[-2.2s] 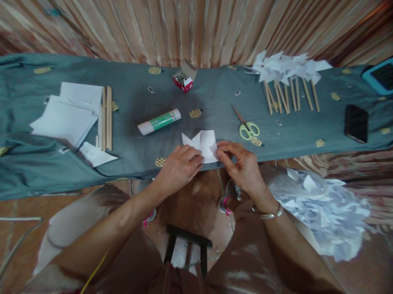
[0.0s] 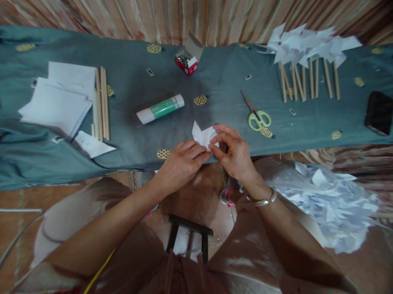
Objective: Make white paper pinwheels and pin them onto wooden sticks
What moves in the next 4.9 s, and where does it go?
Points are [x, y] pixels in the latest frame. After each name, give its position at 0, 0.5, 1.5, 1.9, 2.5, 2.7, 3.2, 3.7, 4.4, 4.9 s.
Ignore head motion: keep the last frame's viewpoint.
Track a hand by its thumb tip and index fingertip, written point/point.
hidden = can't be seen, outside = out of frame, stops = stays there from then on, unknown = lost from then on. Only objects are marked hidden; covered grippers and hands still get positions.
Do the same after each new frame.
white paper pinwheel: [204, 139] [204, 138] [206, 138] [212, 135] [206, 135] [206, 133] [210, 138] [210, 138] stops
left hand: [205, 160]/[209, 157] [204, 159]/[209, 156] [205, 158]/[207, 156] [197, 144]/[201, 142] [208, 154]/[207, 149] [206, 151]/[205, 150] [204, 154]/[204, 154] [204, 155]/[204, 155] [206, 158]/[211, 153] [206, 157]/[209, 154]
right hand: [211, 145]/[211, 146] [211, 145]/[210, 144] [214, 153]/[203, 145] [231, 143]/[225, 127] [227, 146]/[218, 139] [230, 149]/[219, 141] [220, 155]/[219, 149] [223, 155]/[220, 150] [215, 145]/[214, 147] [213, 145]/[214, 146]

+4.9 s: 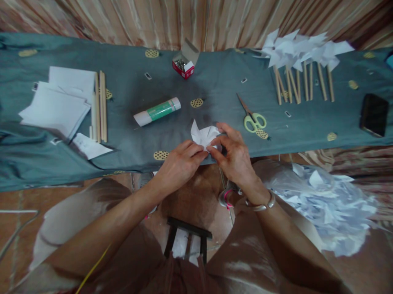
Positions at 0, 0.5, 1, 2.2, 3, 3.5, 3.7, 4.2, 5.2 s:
right hand: [209, 146]/[210, 148] [209, 148]/[210, 148] [208, 148]/[208, 148] [209, 152]/[209, 149] [209, 151]/[206, 147] [208, 151]/[206, 145] [208, 150]/[204, 145] [208, 151]/[202, 145] [210, 152]/[198, 142]

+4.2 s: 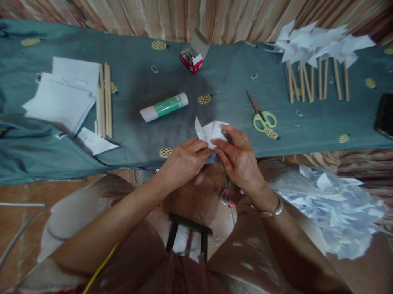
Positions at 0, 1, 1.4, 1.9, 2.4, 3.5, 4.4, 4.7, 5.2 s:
white paper pinwheel: [209, 135] [209, 134] [209, 134] [208, 133] [208, 132] [219, 132] [225, 135] [224, 135] [215, 128]
left hand: [209, 156]/[209, 158] [208, 156]/[209, 157] [204, 153]/[208, 149] [198, 149]/[193, 134] [201, 133]/[202, 135] [223, 138]/[212, 121] [226, 144]/[217, 125] [225, 144]/[216, 126] [218, 137]/[208, 117]
right hand: [216, 149]/[210, 143] [217, 151]/[205, 140] [212, 155]/[205, 142] [213, 146]/[205, 142] [216, 145]/[206, 139] [253, 126]/[250, 111] [225, 141]/[234, 119] [225, 141]/[233, 120] [240, 127]/[237, 116]

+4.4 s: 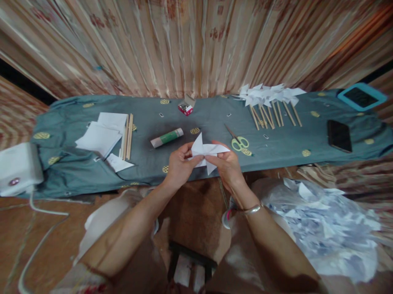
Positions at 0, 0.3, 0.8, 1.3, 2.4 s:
white paper pinwheel: [206, 153] [206, 153] [199, 149] [192, 144] [180, 137]
left hand: [206, 158]/[201, 147] [205, 158]/[201, 148] [200, 154]/[194, 142] [190, 143]/[185, 135] [179, 137]/[177, 133]
right hand: [205, 156]/[213, 143] [204, 156]/[212, 144] [213, 147]/[214, 141] [208, 138]/[208, 139] [183, 105]/[182, 108]

